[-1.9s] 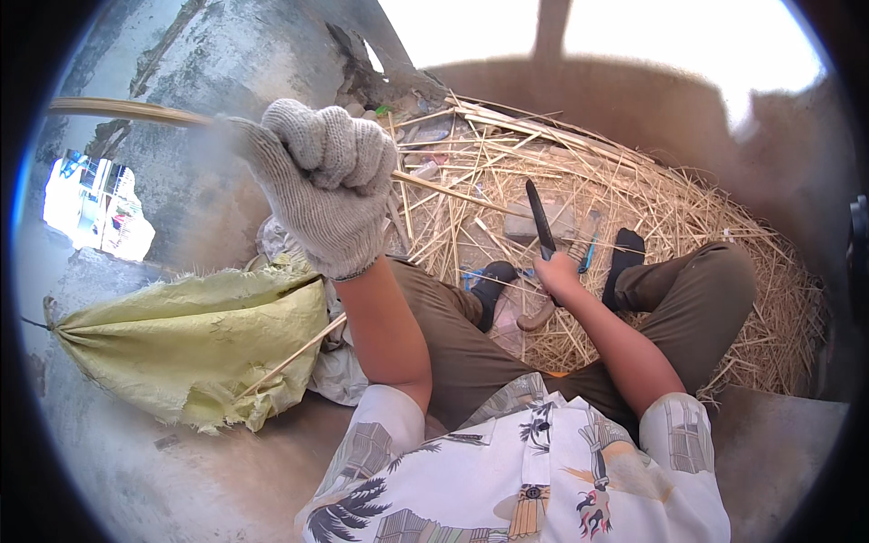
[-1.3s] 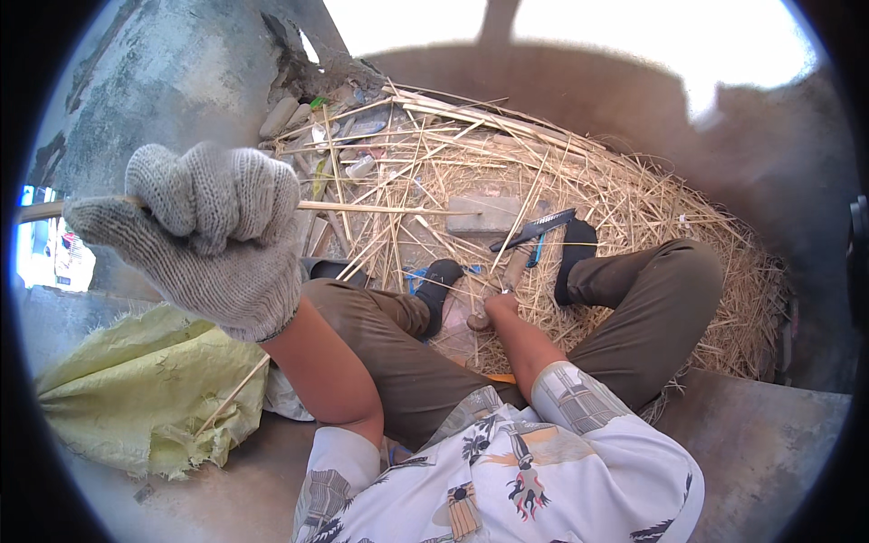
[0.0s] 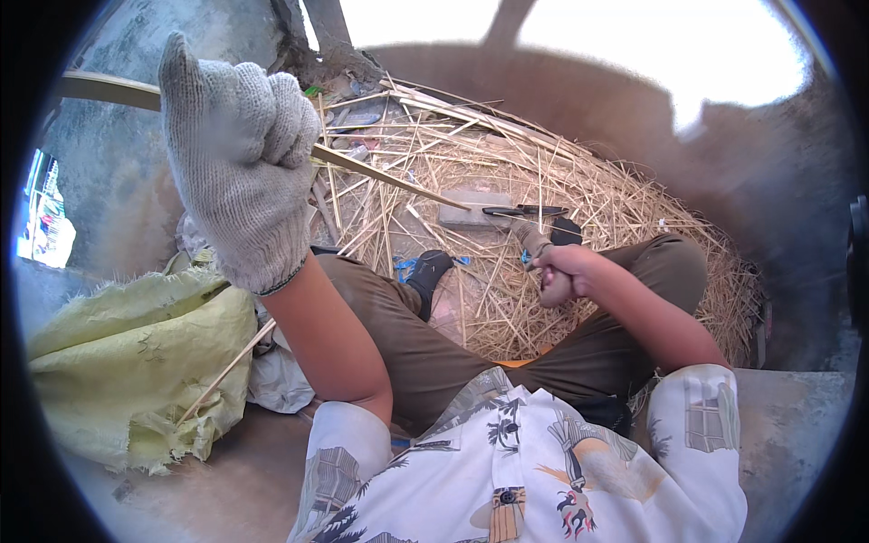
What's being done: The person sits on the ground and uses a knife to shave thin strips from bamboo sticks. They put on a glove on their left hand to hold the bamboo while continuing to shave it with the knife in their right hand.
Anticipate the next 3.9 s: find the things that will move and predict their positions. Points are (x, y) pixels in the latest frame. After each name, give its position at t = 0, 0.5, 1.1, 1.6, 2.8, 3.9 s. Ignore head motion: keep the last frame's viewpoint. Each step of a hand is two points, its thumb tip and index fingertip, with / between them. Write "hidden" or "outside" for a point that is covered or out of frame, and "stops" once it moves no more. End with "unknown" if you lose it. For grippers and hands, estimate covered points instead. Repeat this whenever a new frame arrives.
long bamboo strip: (326, 155) (309, 171) (308, 160) (332, 165) (413, 102) (404, 134)
machete with wooden handle: (546, 258) (633, 146) (654, 172) (718, 243) (760, 213) (754, 159)
wooden machete sheath: (527, 235) (565, 80) (581, 165) (633, 214) (612, 33) (429, 45)
left hand: (167, 74)/(220, 147) (175, 65)/(208, 92) (154, 80)/(189, 151) (160, 87)/(183, 158) (438, 17)/(424, 22) outside
right hand: (536, 265)/(537, 268) (650, 184)/(657, 197) (685, 189)/(697, 188) (742, 262)/(748, 268) (803, 314)/(783, 310) (723, 242)/(730, 252)

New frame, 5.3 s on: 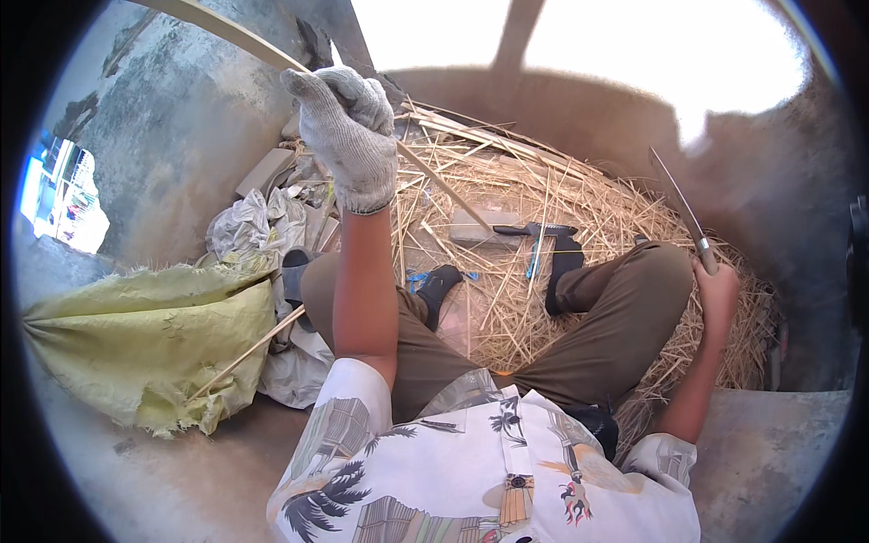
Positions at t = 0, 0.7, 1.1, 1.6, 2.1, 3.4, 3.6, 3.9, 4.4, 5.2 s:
long bamboo strip: (406, 152) (396, 165) (420, 162) (425, 163) (405, 167) (407, 167) (414, 173) (419, 171) (404, 167) (399, 173)
machete with wooden handle: (688, 217) (445, 206) (479, 181) (463, 187) (450, 199) (499, 180) (478, 194) (512, 167) (515, 163) (476, 199)
left hand: (283, 85)/(352, 105) (252, 127)/(317, 152) (274, 117)/(341, 144) (282, 118)/(348, 147) (231, 141)/(319, 150) (239, 134)/(322, 150) (243, 143)/(327, 160) (251, 132)/(338, 153) (239, 133)/(319, 149) (230, 145)/(313, 160)
right hand: (696, 261)/(703, 273) (468, 271)/(470, 280) (478, 263)/(483, 277) (481, 263)/(486, 272) (485, 271)/(491, 274) (493, 264)/(498, 275) (489, 267)/(498, 282) (498, 266)/(502, 278) (504, 266)/(508, 279) (492, 277)/(502, 289)

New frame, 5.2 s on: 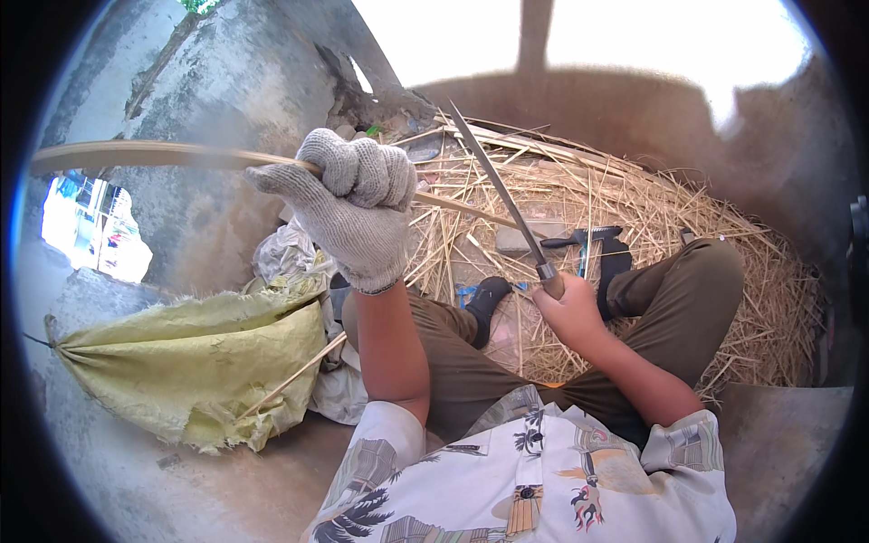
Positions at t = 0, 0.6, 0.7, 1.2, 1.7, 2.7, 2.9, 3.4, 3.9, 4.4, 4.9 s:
machete with wooden handle: (513, 210) (506, 206) (509, 201) (529, 188) (495, 223) (539, 181) (500, 220) (517, 212) (510, 223) (502, 227) (525, 178)
left hand: (249, 190)/(335, 194) (249, 193)/(334, 196) (253, 191)/(338, 194) (250, 185)/(332, 190) (245, 197)/(333, 200) (255, 192)/(349, 195) (258, 192)/(353, 199) (251, 202)/(357, 197) (285, 158)/(383, 170) (276, 140)/(367, 163) (273, 138)/(350, 161)
right hand: (536, 289)/(547, 301) (542, 286)/(553, 295) (545, 283)/(554, 290) (547, 273)/(555, 284) (531, 291)/(544, 302) (542, 281)/(553, 294) (529, 301)/(539, 307) (527, 301)/(546, 312) (525, 305)/(546, 311) (533, 292)/(545, 304) (534, 280)/(547, 292)

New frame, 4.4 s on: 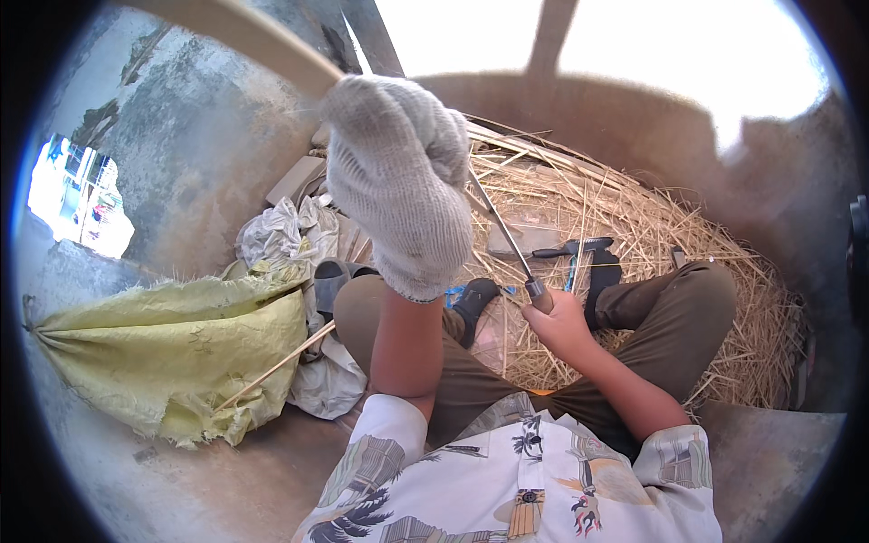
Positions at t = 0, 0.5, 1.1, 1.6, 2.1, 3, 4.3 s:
long bamboo strip: (472, 201) (451, 183) (449, 191) (437, 200) (434, 197) (441, 209) (403, 190)
machete with wooden handle: (504, 231) (534, 184) (535, 200) (496, 222) (488, 209) (490, 220) (476, 229)
left hand: (299, 111)/(396, 153) (292, 109)/(373, 148) (274, 137)/(361, 164) (245, 175)/(340, 192) (235, 176)/(332, 193) (264, 166)/(357, 180) (216, 176)/(304, 189)
right hand: (529, 300)/(540, 313) (534, 289)/(546, 302) (544, 283)/(547, 293) (519, 300)/(527, 308) (518, 303)/(524, 304) (518, 296)/(527, 303) (512, 304)/(518, 302)

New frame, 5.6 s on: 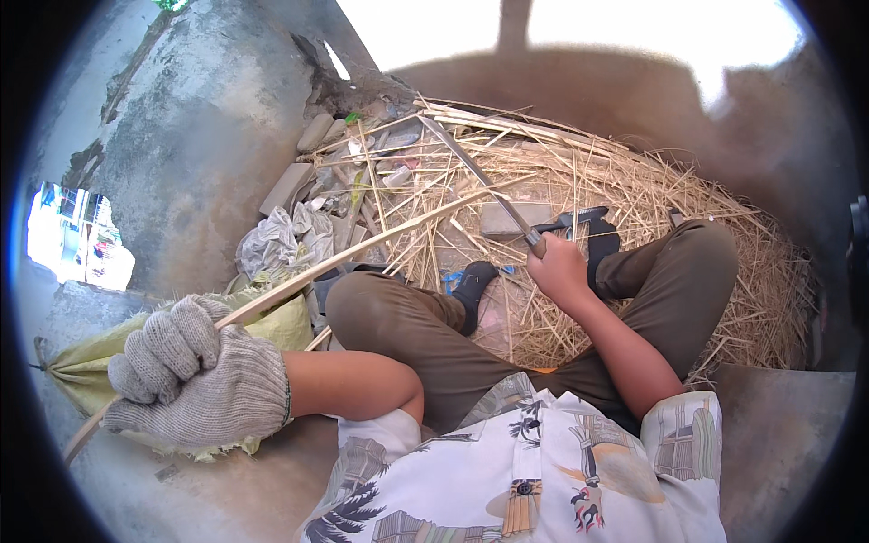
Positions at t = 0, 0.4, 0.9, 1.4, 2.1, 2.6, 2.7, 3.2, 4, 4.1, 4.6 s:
long bamboo strip: (278, 295) (266, 306) (282, 313) (294, 304) (376, 198) (363, 187) (354, 186) (363, 181) (369, 201) (358, 200) (361, 201)
machete with wooden handle: (490, 187) (447, 206) (508, 180) (595, 189) (514, 167) (461, 211) (462, 206) (465, 205) (491, 208) (489, 196) (506, 197)
left hand: (110, 415)/(163, 400) (112, 430)/(163, 415) (135, 457)/(160, 448) (152, 477)/(173, 462) (188, 199)/(290, 199) (173, 210)/(262, 204) (171, 210)/(256, 203) (175, 206)/(263, 196) (190, 199)/(289, 195) (183, 205)/(278, 200) (177, 216)/(275, 206)
right hand: (532, 251)/(540, 252) (510, 264)/(523, 256) (545, 248)/(551, 244) (581, 233)/(584, 242) (526, 267)/(546, 271) (489, 306)/(496, 310) (494, 299)/(500, 305) (501, 293)/(505, 298) (510, 285)/(527, 293) (513, 286)/(527, 294) (524, 278)/(540, 286)

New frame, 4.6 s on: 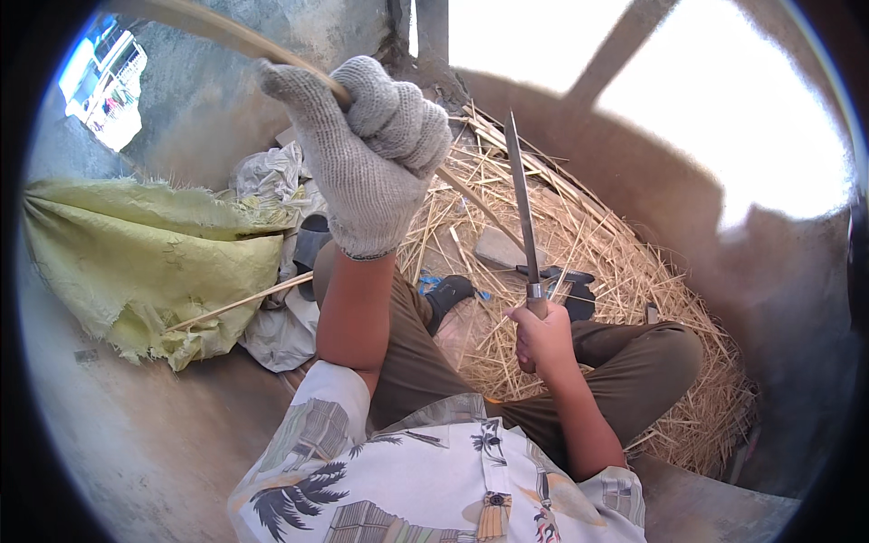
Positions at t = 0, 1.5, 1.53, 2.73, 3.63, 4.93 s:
long bamboo strip: (447, 178) (478, 184) (476, 187) (453, 181) (460, 188) (466, 181)
machete with wooden handle: (525, 231) (506, 221) (502, 219) (505, 231) (513, 224) (511, 241)
left hand: (254, 92)/(357, 139) (297, 96)/(396, 151) (296, 94)/(395, 148) (275, 83)/(373, 136) (289, 81)/(384, 139) (276, 84)/(379, 137)
right hand: (512, 308)/(523, 321) (506, 311)/(512, 322) (507, 311)/(513, 322) (493, 325)/(511, 327) (499, 347)/(518, 344) (501, 315)/(509, 324)

